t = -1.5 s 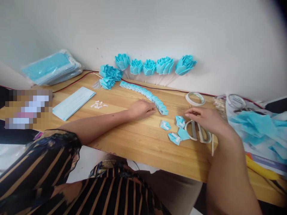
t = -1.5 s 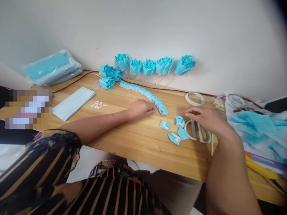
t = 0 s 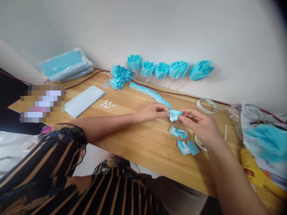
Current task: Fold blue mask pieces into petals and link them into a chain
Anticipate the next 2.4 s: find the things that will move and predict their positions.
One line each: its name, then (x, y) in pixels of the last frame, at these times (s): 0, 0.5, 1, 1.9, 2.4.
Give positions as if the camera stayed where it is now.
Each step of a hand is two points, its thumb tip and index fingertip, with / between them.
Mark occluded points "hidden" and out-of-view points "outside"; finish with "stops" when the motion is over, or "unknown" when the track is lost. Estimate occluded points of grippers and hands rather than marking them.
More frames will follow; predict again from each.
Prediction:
folded blue mask petal: (175, 115) (171, 110) (172, 111) (169, 114) (170, 119)
left hand: (171, 115)/(168, 117) (169, 105)/(163, 111) (172, 114)/(166, 114) (171, 110)/(165, 112) (174, 116)/(166, 118)
right hand: (178, 117)/(175, 113) (170, 111)/(171, 115) (173, 112)/(173, 118) (172, 113)/(170, 118) (175, 113)/(173, 117)

